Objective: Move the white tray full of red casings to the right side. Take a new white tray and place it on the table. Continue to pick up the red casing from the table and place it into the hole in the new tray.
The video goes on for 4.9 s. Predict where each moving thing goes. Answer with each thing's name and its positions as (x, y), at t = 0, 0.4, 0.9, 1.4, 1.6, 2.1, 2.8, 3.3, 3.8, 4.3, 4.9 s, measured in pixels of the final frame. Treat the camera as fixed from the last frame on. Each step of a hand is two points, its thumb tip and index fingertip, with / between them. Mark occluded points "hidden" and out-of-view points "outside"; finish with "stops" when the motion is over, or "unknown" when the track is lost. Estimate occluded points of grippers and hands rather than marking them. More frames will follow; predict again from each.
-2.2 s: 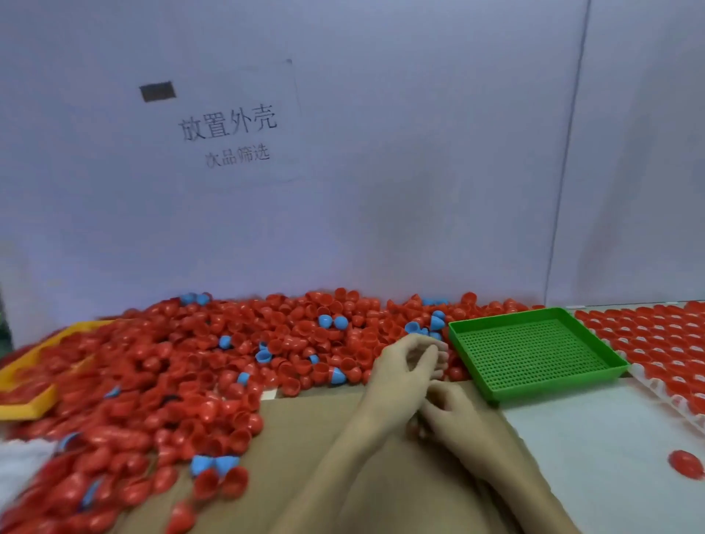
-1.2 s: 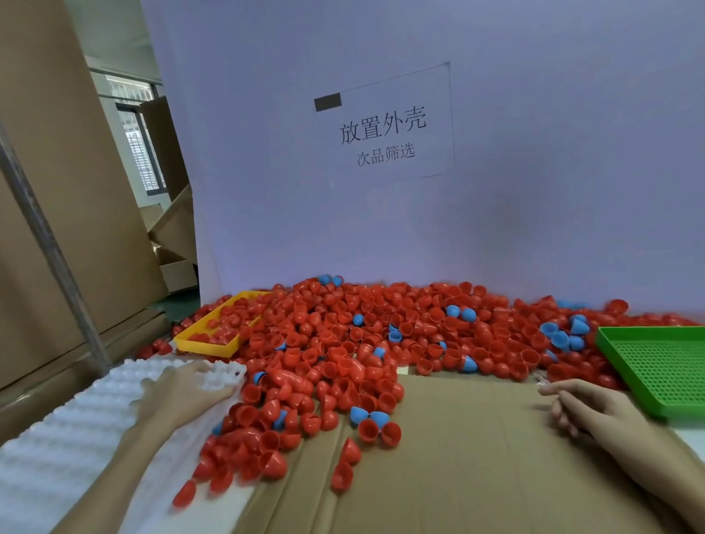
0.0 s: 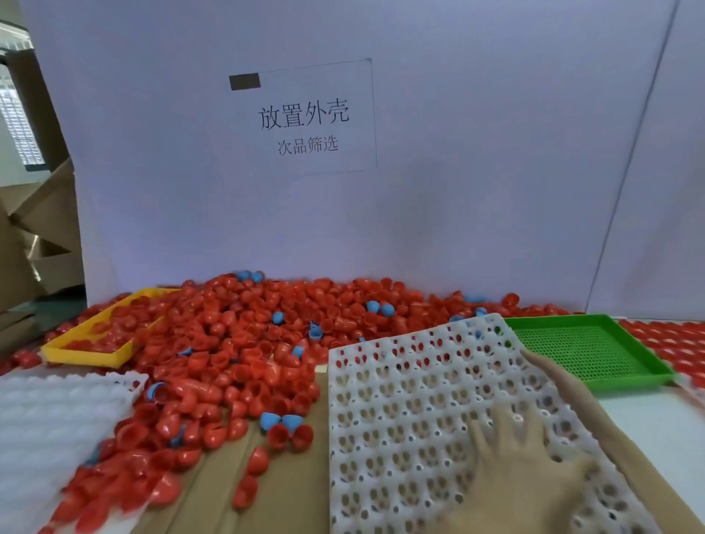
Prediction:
white perforated plastic tray: (242, 394) (320, 404) (389, 413) (424, 415) (426, 414) (418, 440) (405, 439) (400, 435) stops
red hinged plastic casing: hidden hidden hidden hidden hidden hidden hidden hidden (409, 390) (410, 390) (401, 372)

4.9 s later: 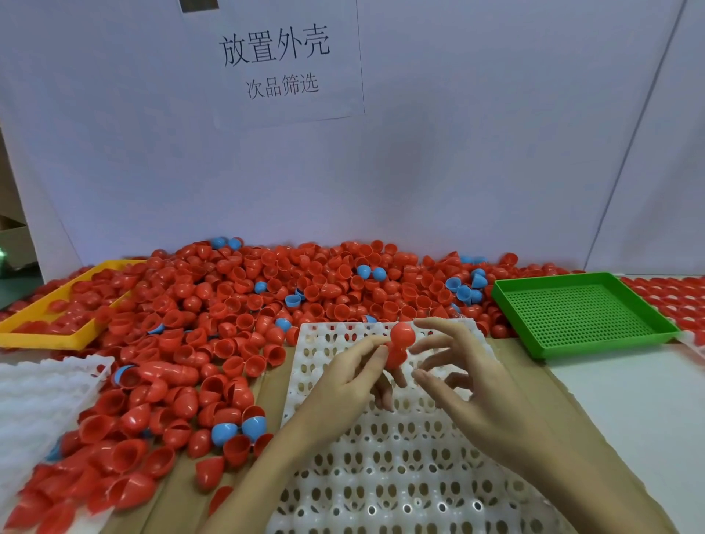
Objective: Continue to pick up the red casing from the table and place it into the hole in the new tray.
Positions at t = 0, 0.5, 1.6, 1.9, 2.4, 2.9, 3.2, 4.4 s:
red hinged plastic casing: (399, 345) (413, 359) (397, 359) (309, 322) (309, 332) stops
left hand: (386, 346)/(406, 348) (393, 349)/(414, 369) (400, 361)/(397, 355) (306, 317)/(306, 314) (312, 326)/(314, 318) (310, 329)/(314, 317) (330, 335)/(323, 326) (296, 330)/(314, 326)
right hand: (415, 373)/(415, 327) (410, 370)/(417, 334) (400, 381)/(405, 357) (411, 377)/(404, 359) (413, 377)/(404, 362) (415, 376)/(403, 362) (415, 378)/(402, 364) (415, 382)/(400, 368)

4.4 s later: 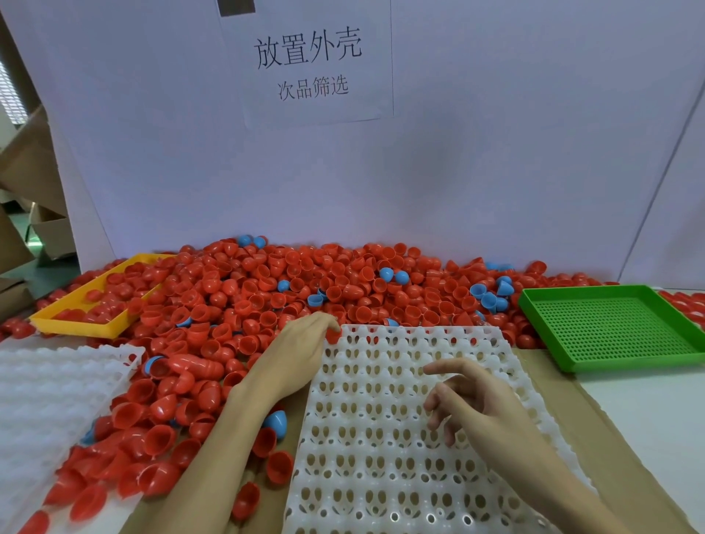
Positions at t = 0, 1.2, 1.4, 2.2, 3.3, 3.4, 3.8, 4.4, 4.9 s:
red hinged plastic casing: hidden (412, 383) (414, 379) (413, 372) (351, 337) (350, 336) (355, 330) (355, 333) (347, 336)
left hand: (318, 330)/(336, 327) (415, 391)/(398, 382) (417, 393)/(401, 343) (402, 372)/(402, 368) (366, 341)/(356, 343) (363, 337)/(360, 336) (356, 341)/(358, 339) (352, 338)/(354, 337) (333, 325)/(345, 322)
right hand: (439, 389)/(425, 374) (416, 403)/(416, 376) (419, 401)/(419, 374) (429, 386)/(430, 347) (427, 397)/(406, 380) (425, 398)/(405, 381) (426, 398)/(407, 385) (427, 396)/(408, 385) (443, 366)/(425, 366)

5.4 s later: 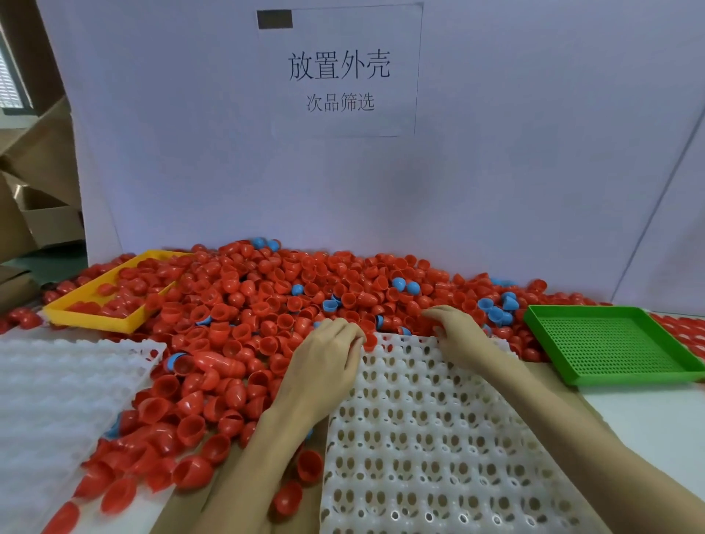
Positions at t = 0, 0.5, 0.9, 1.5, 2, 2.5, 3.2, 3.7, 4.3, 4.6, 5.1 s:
red hinged plastic casing: hidden (435, 307) (428, 356) (431, 361) (419, 347) (431, 349) (422, 361) (394, 340) stops
left hand: (357, 335)/(363, 339) (360, 337)/(366, 338) (450, 401)/(421, 348) (425, 373)/(420, 340) (400, 341)/(414, 366) (425, 366)/(415, 332) (408, 364)/(417, 349) (398, 351)/(395, 334) (385, 336)/(397, 324) (315, 333)/(315, 320) (314, 341)/(316, 327)
right hand: (441, 327)/(423, 309) (431, 312)/(436, 299) (422, 346)/(431, 338) (435, 365)/(427, 346) (428, 365)/(431, 329) (434, 356)/(421, 363) (435, 352)/(414, 359) (440, 358)/(427, 358) (440, 364)/(422, 365) stops

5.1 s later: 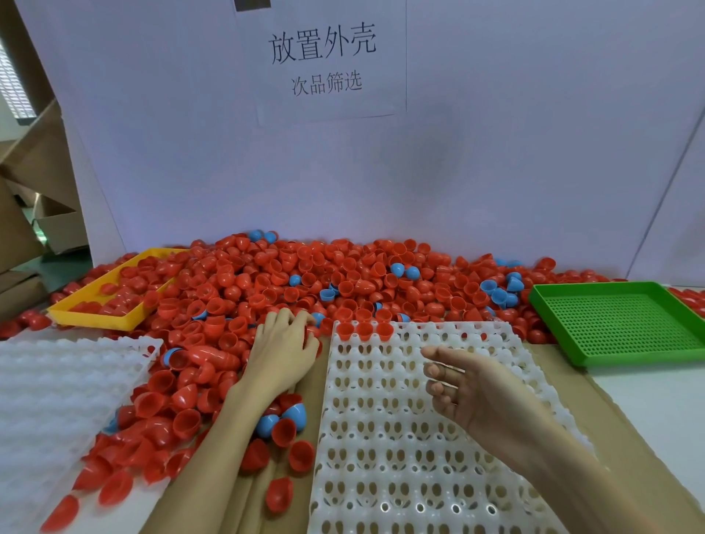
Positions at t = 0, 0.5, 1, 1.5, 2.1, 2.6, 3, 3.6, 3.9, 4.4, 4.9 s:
red hinged plastic casing: hidden hidden (336, 308) (419, 336) (420, 336) (415, 348) (421, 350) (385, 321) (406, 327) stops
left hand: (310, 331)/(312, 317) (306, 318)/(305, 299) (350, 308)/(348, 301) (413, 343)/(413, 326) (402, 332)/(421, 329) (400, 316)/(424, 382) (426, 357)/(441, 328) (389, 319)/(388, 318) (411, 318)/(404, 325) (392, 306)/(389, 300) (377, 293)/(376, 293)
right hand: (428, 353)/(412, 353) (428, 357)/(411, 355) (430, 352)/(412, 349) (424, 346)/(428, 321) (426, 342)/(430, 316) (416, 356)/(423, 342) (428, 358)/(424, 341) (419, 369)/(407, 361) stops

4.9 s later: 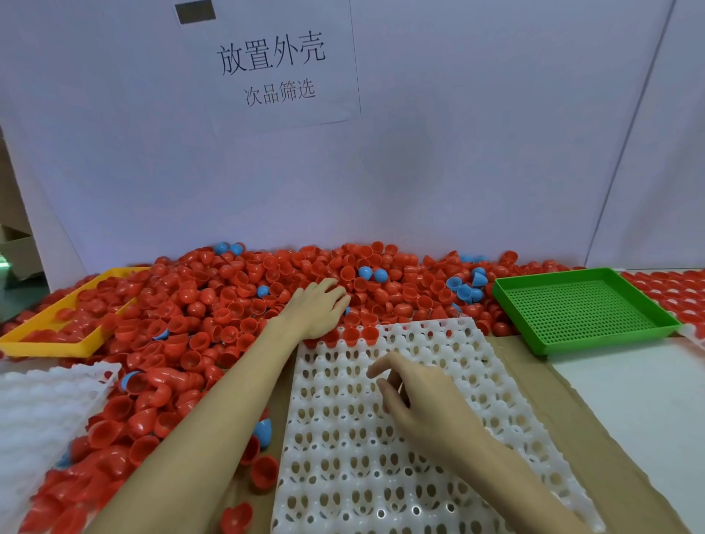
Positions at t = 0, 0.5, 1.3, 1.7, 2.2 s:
red hinged plastic casing: hidden (327, 294) (353, 359) (354, 357) (347, 368)
left hand: (344, 299)/(345, 298) (339, 303)/(338, 287) (358, 366)/(346, 354) (360, 370)/(342, 333) (370, 382)/(348, 346)
right hand: (379, 376)/(367, 368) (379, 378)/(366, 371) (364, 375)/(364, 356) (370, 367)/(366, 338) (376, 377)/(345, 371)

